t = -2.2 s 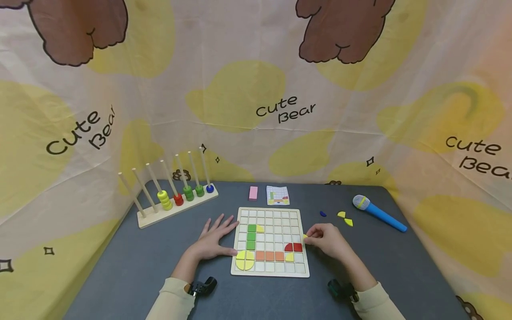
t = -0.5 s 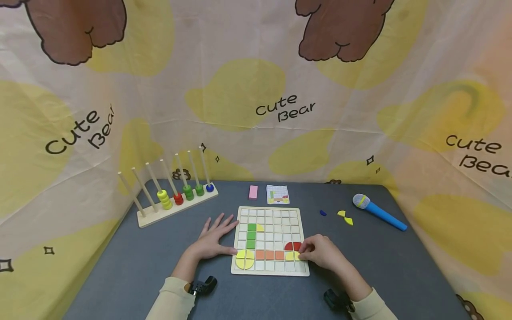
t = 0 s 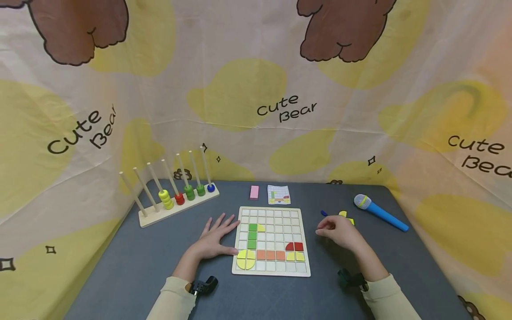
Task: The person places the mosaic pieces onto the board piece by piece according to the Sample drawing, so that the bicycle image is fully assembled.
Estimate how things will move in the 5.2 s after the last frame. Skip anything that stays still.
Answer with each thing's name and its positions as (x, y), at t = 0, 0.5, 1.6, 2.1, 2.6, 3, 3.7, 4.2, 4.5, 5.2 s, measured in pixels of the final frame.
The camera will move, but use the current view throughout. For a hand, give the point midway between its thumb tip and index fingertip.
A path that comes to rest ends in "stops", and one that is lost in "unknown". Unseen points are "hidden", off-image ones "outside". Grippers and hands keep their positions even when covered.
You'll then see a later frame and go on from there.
yellow quarter-circle mosaic piece: (352, 221) hidden (347, 222) (338, 218) (323, 222) (313, 235) (303, 261) (300, 267) stops
right hand: (315, 231) (332, 218) (345, 224) (333, 220) (320, 223) (311, 233) (301, 258) (298, 265) (298, 265) (308, 244)

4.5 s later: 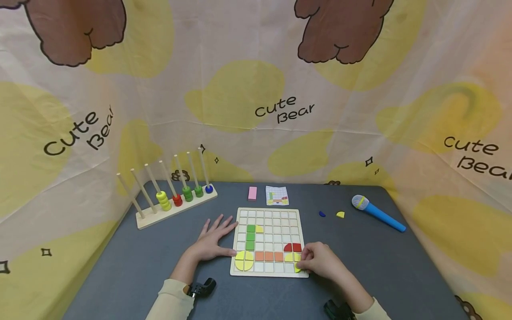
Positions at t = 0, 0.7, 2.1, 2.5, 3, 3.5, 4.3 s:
yellow quarter-circle mosaic piece: (341, 214) (341, 214) (340, 214) (341, 214) (336, 212) (322, 212) (297, 239)
right hand: (296, 266) (306, 244) (338, 213) (339, 216) (332, 214) (318, 213) (295, 240)

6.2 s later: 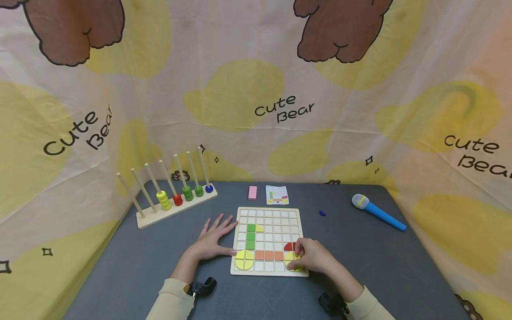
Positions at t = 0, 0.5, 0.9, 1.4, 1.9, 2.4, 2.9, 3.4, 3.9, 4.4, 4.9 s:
small dark blue mosaic piece: (322, 212) (322, 212) (322, 212) (322, 212) (322, 212) (322, 212) (321, 212) (310, 215) (294, 227) (281, 243) (270, 261)
right hand: (290, 262) (295, 248) (306, 225) (322, 212) (322, 215) (321, 214) (319, 216) (309, 218) (293, 229) (279, 246) (269, 264)

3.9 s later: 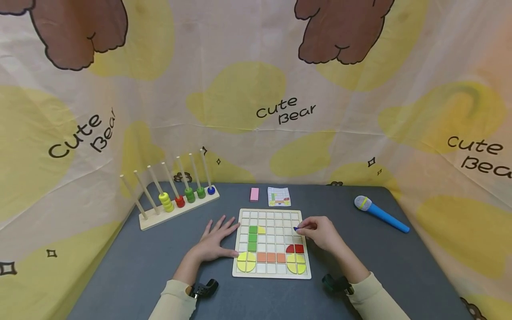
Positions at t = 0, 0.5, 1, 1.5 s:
small dark blue mosaic piece: (296, 228) (282, 244) (272, 263) hidden
right hand: (294, 231) (281, 248) (271, 265) unknown

